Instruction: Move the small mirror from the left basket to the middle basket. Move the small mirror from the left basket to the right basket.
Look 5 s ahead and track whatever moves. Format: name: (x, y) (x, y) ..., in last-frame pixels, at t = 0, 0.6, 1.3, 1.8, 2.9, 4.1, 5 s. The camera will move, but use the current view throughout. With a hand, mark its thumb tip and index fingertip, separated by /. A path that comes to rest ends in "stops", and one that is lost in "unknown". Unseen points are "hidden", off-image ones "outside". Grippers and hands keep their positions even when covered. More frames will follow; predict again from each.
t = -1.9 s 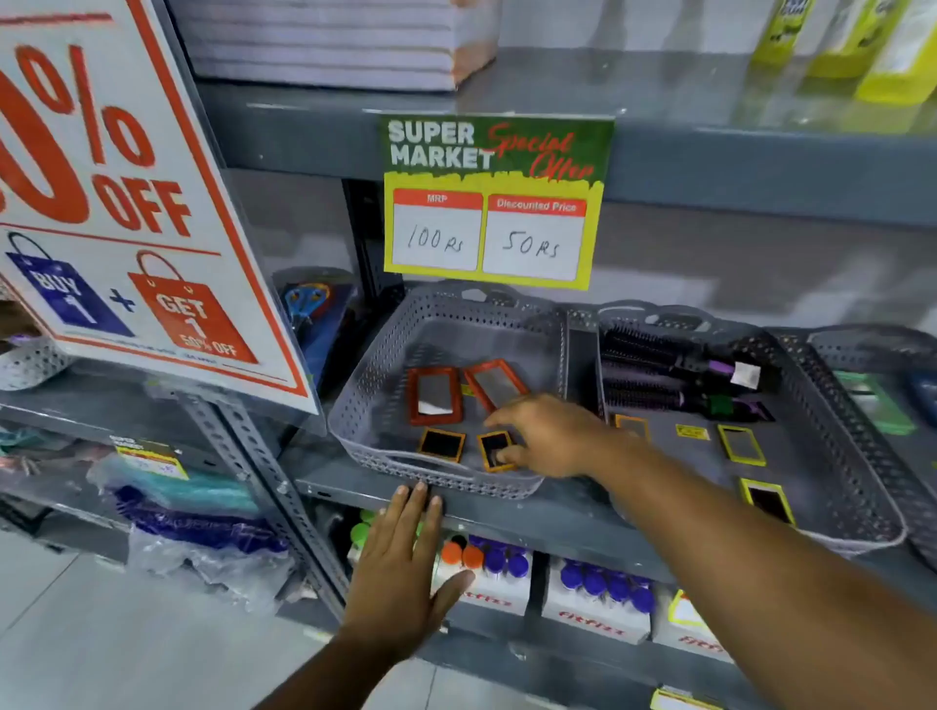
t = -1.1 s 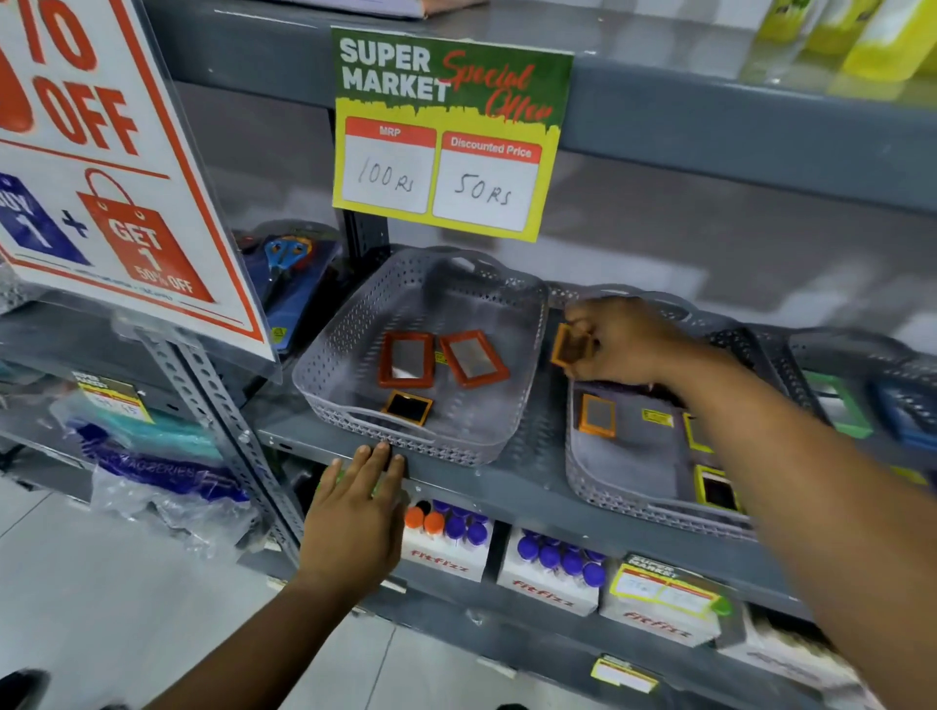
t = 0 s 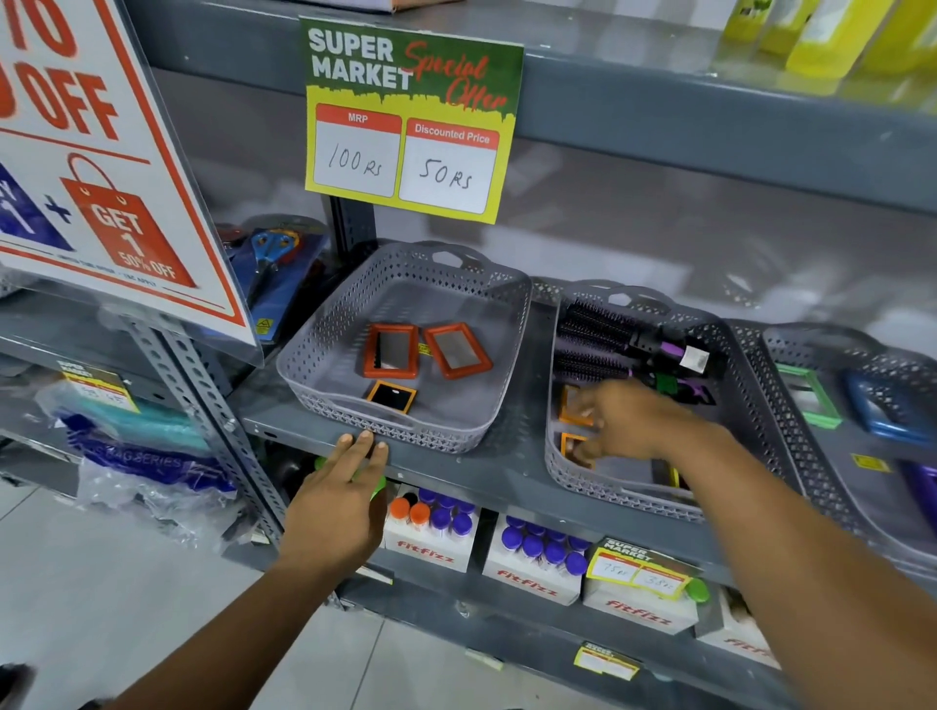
small orange-framed mirror: (391, 397) (391, 399) (430, 338) (579, 435) (574, 446) stops
red-framed mirror: (457, 350) (457, 350) (457, 350) (457, 350) (457, 350) (447, 349) (505, 311)
left hand: (385, 486)/(377, 456) (379, 490)/(379, 459) (375, 485)/(376, 456) (373, 494)/(373, 453) (373, 509)/(375, 460) (381, 497)/(386, 422) (448, 530)/(411, 442)
right hand: (573, 442)/(564, 407) (389, 387)/(382, 384) (447, 360)/(423, 334) (595, 457)/(590, 445) (607, 452)/(574, 439) (468, 380)/(442, 344) (520, 365)/(509, 287)

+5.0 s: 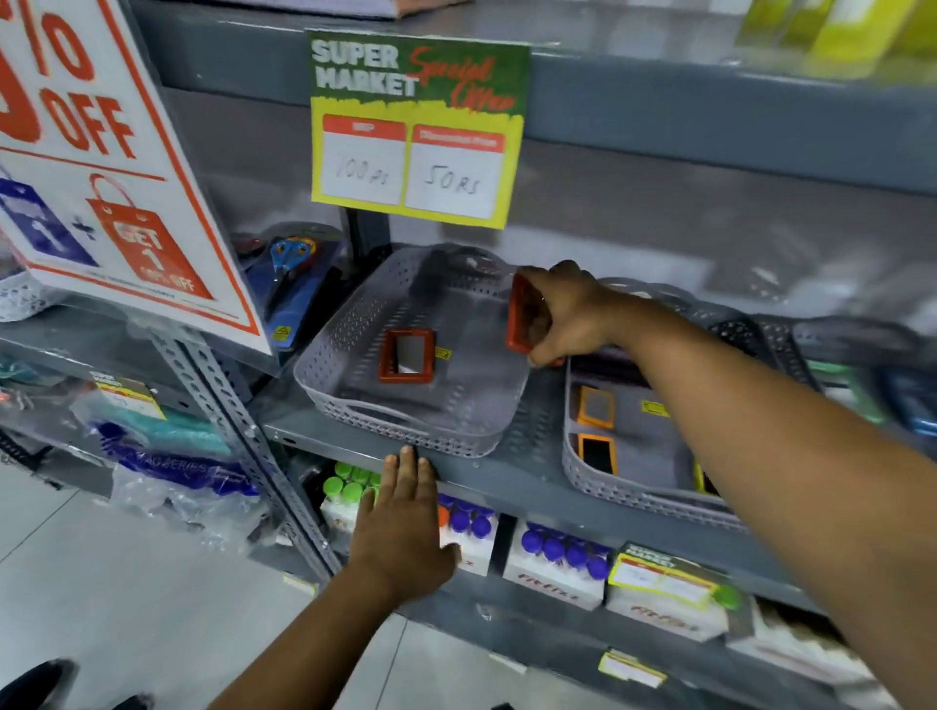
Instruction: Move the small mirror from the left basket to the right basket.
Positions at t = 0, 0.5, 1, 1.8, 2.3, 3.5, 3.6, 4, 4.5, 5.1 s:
red-framed mirror: (521, 313) (824, 385) (918, 496) (877, 490) stops
red-framed mirror: (408, 356) (408, 356) (408, 356) (408, 356) (408, 356) (410, 353) (410, 354) (408, 360) (453, 334) (734, 370)
left hand: (467, 536)/(429, 447) (529, 588)/(494, 498) (551, 588)/(525, 477) (553, 599)/(525, 476) (556, 600)/(531, 479) (512, 574)/(528, 474) (509, 571)/(525, 472) (502, 581)/(526, 478) (506, 587)/(525, 478) (533, 580)/(531, 476)
right hand: (538, 368)/(526, 288) (816, 445)/(831, 379) outside/(892, 445) outside/(852, 449) (910, 459)/(878, 368) (430, 376)/(428, 336) (424, 378)/(424, 347) (422, 391)/(416, 353) (471, 372)/(469, 331) (750, 413)/(742, 365)

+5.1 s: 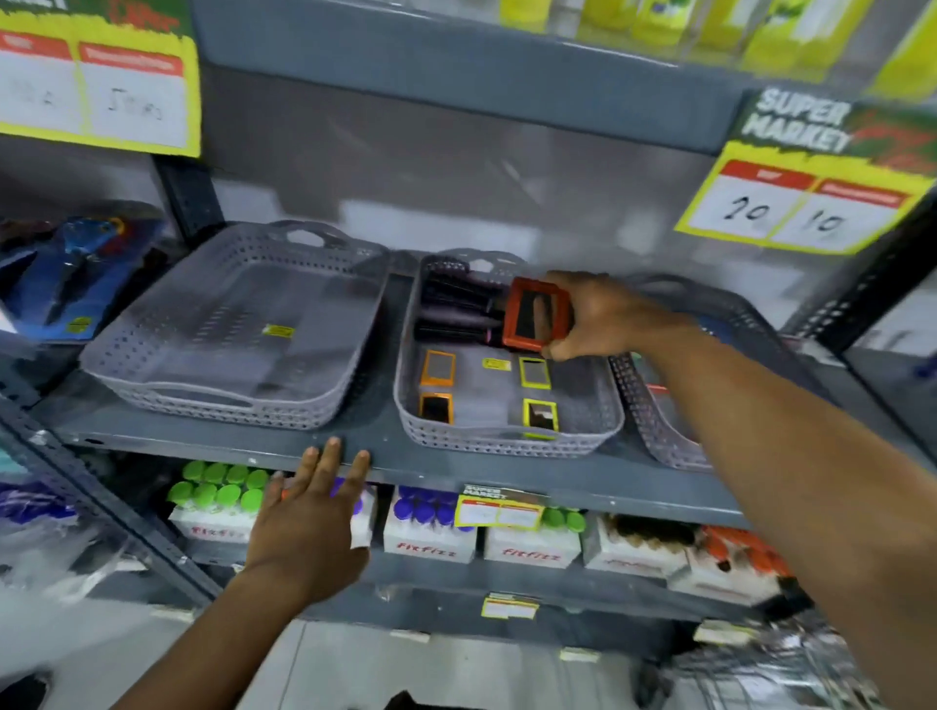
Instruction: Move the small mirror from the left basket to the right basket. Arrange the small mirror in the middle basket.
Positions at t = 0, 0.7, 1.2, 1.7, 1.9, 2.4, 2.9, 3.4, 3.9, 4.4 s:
red-framed mirror: (536, 316) (685, 383) (675, 405) (671, 406) (669, 406) (668, 405) (675, 398) stops
right hand: (547, 351)/(543, 311) (712, 425)/(698, 379) (714, 447)/(672, 389) (723, 442)/(669, 369) (718, 439)/(661, 368) (716, 441)/(661, 367) (664, 381)/(647, 313) (541, 377)/(519, 346) (507, 372)/(491, 341) (456, 380)/(448, 362)

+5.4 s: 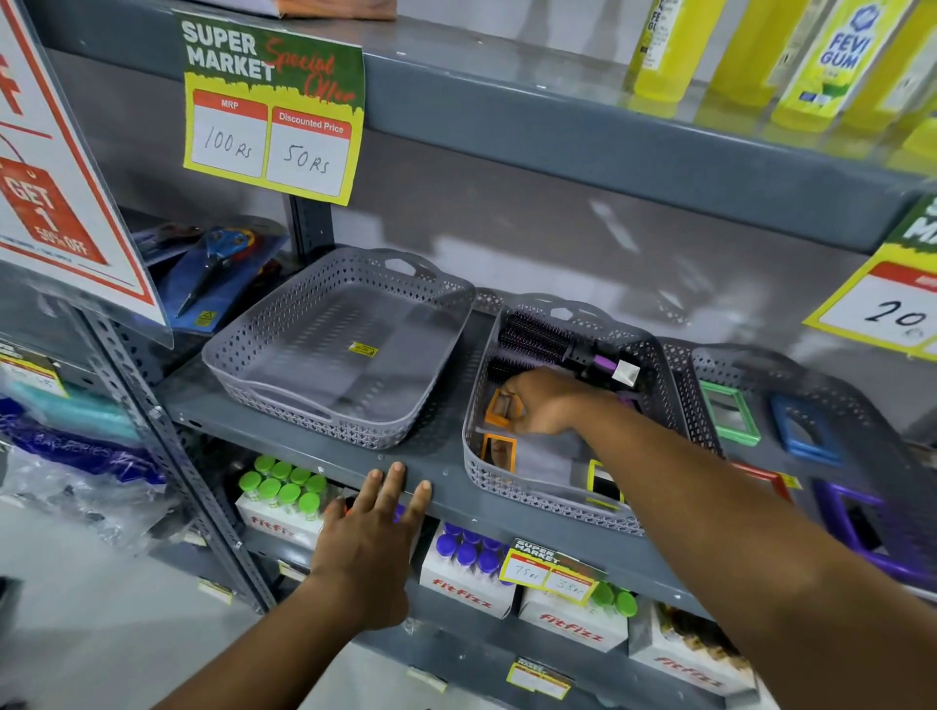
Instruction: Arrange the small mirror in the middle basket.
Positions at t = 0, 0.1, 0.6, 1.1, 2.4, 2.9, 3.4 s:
left hand: (407, 576)/(431, 470) (409, 576)/(431, 470) (407, 577)/(431, 470) (405, 580)/(429, 471) (429, 573)/(427, 467) (426, 576)/(425, 472) (466, 544)/(445, 445)
right hand: (518, 428)/(514, 422) (520, 428)/(515, 420) (519, 429)/(512, 419) (527, 427)/(508, 384) (566, 419)/(569, 388) (624, 449)/(636, 408) (622, 510)/(623, 517)

